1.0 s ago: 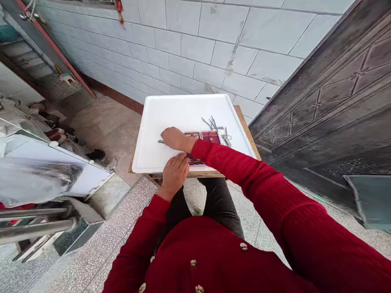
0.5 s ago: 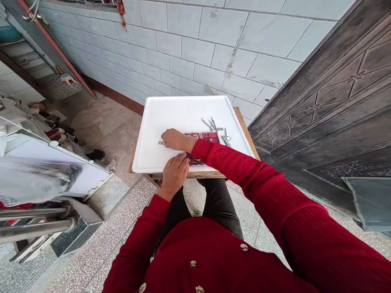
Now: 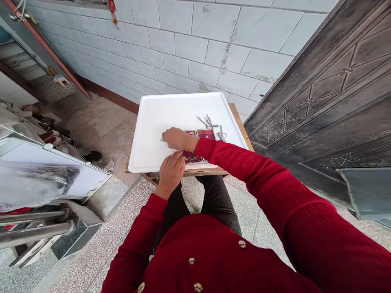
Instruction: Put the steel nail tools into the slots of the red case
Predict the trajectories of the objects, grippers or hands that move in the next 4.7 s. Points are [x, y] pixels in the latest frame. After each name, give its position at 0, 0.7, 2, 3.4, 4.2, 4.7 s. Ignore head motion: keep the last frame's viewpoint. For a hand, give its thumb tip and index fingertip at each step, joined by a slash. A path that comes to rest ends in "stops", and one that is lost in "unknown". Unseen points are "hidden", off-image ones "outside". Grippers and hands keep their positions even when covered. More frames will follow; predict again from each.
left hand: [183, 162]/[186, 157] [183, 162]/[187, 157] [182, 161]/[186, 153] [187, 127]/[188, 129] stops

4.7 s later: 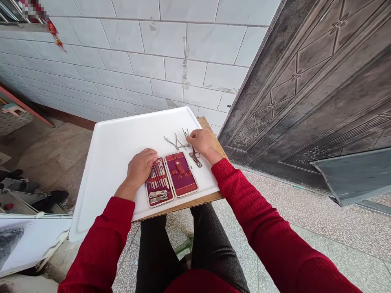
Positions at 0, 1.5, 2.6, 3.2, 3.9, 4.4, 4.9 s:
slim steel nail tool: hidden hidden [185, 144] [184, 139] [184, 156] [164, 161] [168, 169]
left hand: [154, 157]/[160, 160] [155, 158]/[158, 161] [155, 158]/[158, 161] [155, 158]/[158, 161] [156, 158]/[159, 158] [161, 156]/[161, 165] [164, 158]/[166, 162]
right hand: [190, 139]/[189, 142] [193, 140]/[191, 144] [187, 142]/[187, 143] [192, 140]/[188, 139] [180, 158]/[180, 154] [170, 165]/[167, 166] [160, 169]/[167, 169]

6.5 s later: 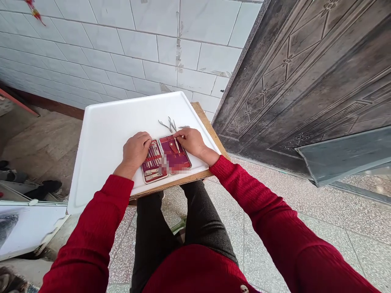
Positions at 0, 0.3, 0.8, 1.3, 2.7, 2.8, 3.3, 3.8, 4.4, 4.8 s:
right hand: [180, 137]/[173, 138] [179, 139]/[172, 141] [180, 143]/[173, 144] [177, 127]/[176, 130] stops

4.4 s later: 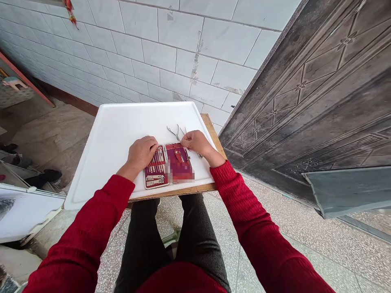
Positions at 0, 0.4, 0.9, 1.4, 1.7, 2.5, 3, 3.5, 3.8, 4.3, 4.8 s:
thin steel nail pick: [182, 145] [181, 150] [181, 152] [185, 154] [186, 154] [186, 151] [185, 151] [185, 151] [185, 151] [187, 155] [187, 160]
right hand: [183, 144]/[182, 147] [184, 153]/[185, 156] [182, 145]/[182, 146] [180, 147]/[180, 142] [181, 144]/[182, 147] [182, 143]/[185, 148] [184, 142]/[186, 145] [183, 142]/[187, 144] [183, 142]/[187, 144] [183, 149]/[186, 150] [183, 153]/[186, 154]

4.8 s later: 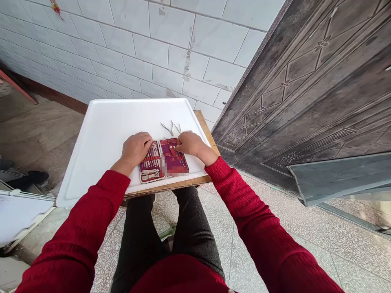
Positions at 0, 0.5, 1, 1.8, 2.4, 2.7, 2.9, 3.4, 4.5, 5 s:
steel cuticle nipper: [169, 129] [169, 129] [169, 129] [169, 129] [168, 129] [167, 128] [167, 129] [167, 130] [169, 135] [173, 140]
left hand: [150, 140]/[151, 145] [149, 140]/[152, 145] [149, 140]/[152, 145] [149, 140]/[152, 145] [150, 140]/[152, 145] [150, 140]/[152, 144] [159, 140]/[160, 144] [173, 151]/[172, 147] [174, 145]/[176, 150] [174, 144]/[175, 150]
right hand: [177, 148]/[180, 150] [181, 150]/[172, 146] [180, 153]/[173, 149] [180, 137]/[177, 140] [172, 128]/[173, 128] [171, 128]/[173, 128] [171, 130]/[173, 128] [170, 132]/[171, 128] [173, 137]/[169, 126] [173, 138]/[169, 130]

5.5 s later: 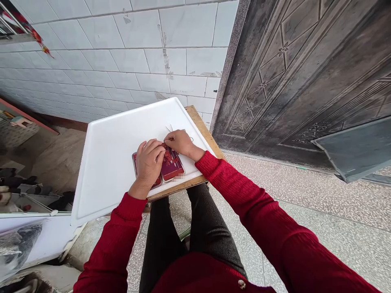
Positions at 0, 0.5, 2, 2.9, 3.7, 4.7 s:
left hand: [162, 149]/[167, 154] [155, 148]/[160, 149] [148, 148]/[152, 152] [149, 150]/[153, 154] [155, 149]/[153, 152] [151, 147]/[152, 152]
right hand: [168, 141]/[164, 144] [169, 141]/[168, 142] [184, 133]/[185, 134] [172, 144]/[171, 145] [167, 144]/[168, 145] [187, 127]/[184, 128]

